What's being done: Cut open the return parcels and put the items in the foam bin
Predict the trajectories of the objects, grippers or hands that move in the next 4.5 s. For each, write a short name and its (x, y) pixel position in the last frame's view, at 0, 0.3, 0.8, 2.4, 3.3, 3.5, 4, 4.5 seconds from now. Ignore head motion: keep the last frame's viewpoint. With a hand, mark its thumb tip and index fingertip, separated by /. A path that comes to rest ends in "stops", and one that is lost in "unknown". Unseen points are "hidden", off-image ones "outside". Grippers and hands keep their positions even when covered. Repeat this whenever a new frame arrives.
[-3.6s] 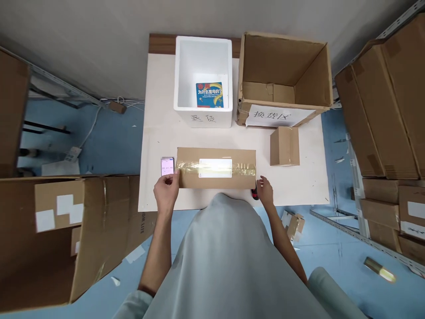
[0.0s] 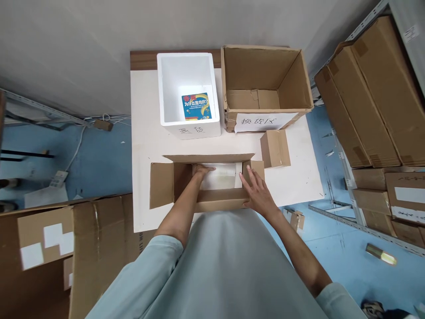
long cardboard parcel box: (210, 182) (210, 181) (209, 187) (220, 194) (218, 193) (218, 187) stops
white and green picture book: (220, 177) (220, 176) (216, 184) (215, 193) (255, 179) (304, 183) (329, 193) (293, 193)
translucent white foam wrap: (222, 176) (223, 175) (217, 185) (215, 194) (255, 172) (311, 173) (332, 187) (296, 192)
right hand: (246, 201)/(240, 172) (245, 202)/(240, 171) (223, 191)/(219, 164) (232, 188)/(217, 183) (264, 174)/(266, 169) (304, 176)/(300, 159) (325, 185)/(320, 176) (288, 185)/(293, 180)

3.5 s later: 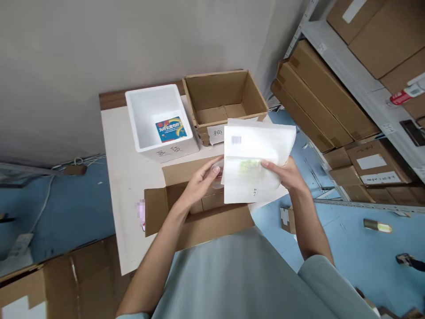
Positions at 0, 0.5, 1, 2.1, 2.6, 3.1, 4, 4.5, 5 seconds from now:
long cardboard parcel box: (201, 202) (201, 202) (201, 202) (188, 185) (163, 169) (152, 169) stops
white and green picture book: (256, 165) (295, 174) (275, 186) (239, 210) (239, 210) (267, 188) (258, 184) (258, 183) (261, 180)
translucent white foam wrap: (259, 156) (295, 169) (276, 184) (241, 207) (241, 207) (270, 186) (261, 182) (273, 180) (275, 175)
left hand: (220, 167)/(224, 156) (284, 182)/(276, 171) (286, 196)/(272, 180) (128, 217)/(135, 212) (112, 210)/(106, 202) (225, 204)/(226, 198) (249, 192)/(246, 197) (245, 191)/(242, 195) (254, 188)/(250, 193)
right hand: (262, 162)/(261, 151) (294, 169)/(290, 164) (271, 181)/(274, 175) (226, 178)/(225, 177) (214, 173)/(213, 169) (266, 190)/(271, 185) (265, 188)/(263, 190) (280, 186)/(280, 187) (258, 182)/(256, 184)

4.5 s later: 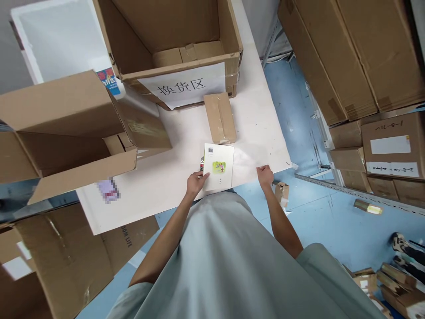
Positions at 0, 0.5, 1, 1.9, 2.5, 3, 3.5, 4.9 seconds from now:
white and green picture book: (218, 167) (215, 168) (188, 160) (111, 173) (75, 135) (107, 146) (118, 131) (53, 41)
translucent white foam wrap: (248, 162) (219, 170) stops
left hand: (209, 173)/(207, 176) (208, 175)/(208, 178) (144, 198)/(152, 192) outside/(18, 184) outside outside outside outside
right hand: (259, 168)/(259, 169) (226, 164)/(226, 164) (206, 157)/(209, 158) (72, 191)/(94, 167) outside outside/(6, 191) outside outside

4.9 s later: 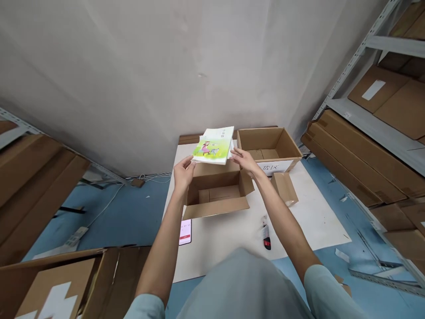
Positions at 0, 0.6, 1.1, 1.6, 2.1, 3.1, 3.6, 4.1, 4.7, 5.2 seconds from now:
long cardboard parcel box: (216, 191) (216, 191) (216, 191) (216, 191) (216, 191) (216, 190) (235, 190) (412, 268) hidden hidden
white and green picture book: (214, 146) (221, 157) stops
translucent white foam wrap: (276, 229) (276, 229) (288, 226) (288, 198) (210, 191) (215, 185) (239, 187) (406, 263) hidden hidden
left hand: (198, 161)/(194, 157) (260, 209)/(263, 205) (279, 227)/(280, 213) (266, 203)/(264, 203) (208, 178)/(211, 173) (187, 196)/(188, 197) (198, 199)/(195, 188) (373, 241)/(361, 233) (353, 274)/(351, 265) (268, 234)/(266, 227)
right hand: (229, 155)/(230, 147) (292, 212)/(292, 211) (287, 227)/(288, 229) (270, 210)/(271, 200) (213, 180)/(209, 179) (243, 188)/(245, 193) (297, 211)/(289, 221) outside outside/(385, 318) (281, 201)/(294, 192)

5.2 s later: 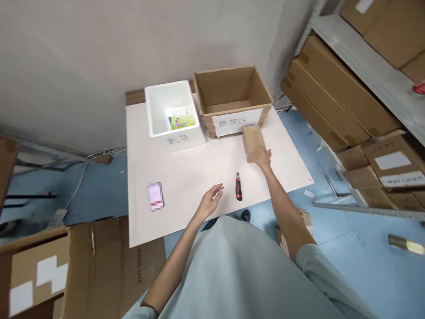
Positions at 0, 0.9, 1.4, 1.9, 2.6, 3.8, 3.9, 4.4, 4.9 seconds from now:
small taped cardboard parcel: (254, 144) (199, 197) (198, 194) (202, 192) (196, 190) (201, 183) (198, 186) (181, 192) (200, 191)
left hand: (223, 191)/(224, 184) (184, 219)/(181, 201) (180, 208)/(182, 203) (182, 205)/(183, 202) (178, 202)/(172, 196) (188, 205)/(184, 190) (182, 205)/(180, 195) (160, 206)/(164, 206) (185, 207)/(184, 204)
right hand: (244, 157)/(258, 146) (213, 205)/(215, 179) (216, 193)/(215, 185) (225, 188)/(222, 187) (214, 180)/(212, 178) (218, 179)/(225, 177) (211, 183)/(217, 180) (180, 196)/(183, 189) (215, 188)/(220, 189)

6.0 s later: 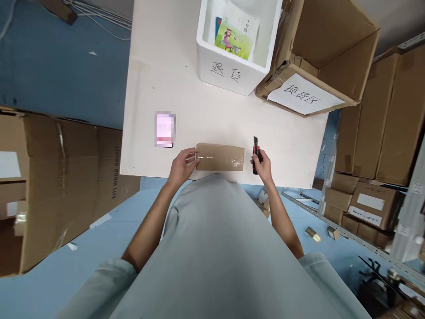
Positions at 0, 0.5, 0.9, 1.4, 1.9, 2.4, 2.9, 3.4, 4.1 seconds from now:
small taped cardboard parcel: (220, 158) (217, 158) (215, 158) (215, 157) (217, 158) (219, 156) (213, 156) (230, 154) (239, 155)
red and black utility knife: (256, 155) (201, 163) (198, 161) (194, 159) (210, 163) (268, 163) (255, 165) (270, 163) (244, 173)
left hand: (200, 159)/(199, 152) (199, 161)/(201, 153) (199, 161)/(202, 154) (199, 160)/(201, 153) (200, 160)/(201, 152) (203, 158)/(199, 151) (194, 157)/(188, 150) (209, 161)/(207, 151) (229, 148)/(226, 145)
right hand: (254, 154)/(251, 151) (213, 163)/(211, 157) (211, 163)/(212, 157) (215, 161)/(211, 156) (230, 162)/(224, 159) (268, 163)/(262, 162) (246, 159)/(244, 161) (257, 155)/(252, 157) (239, 172)/(234, 166)

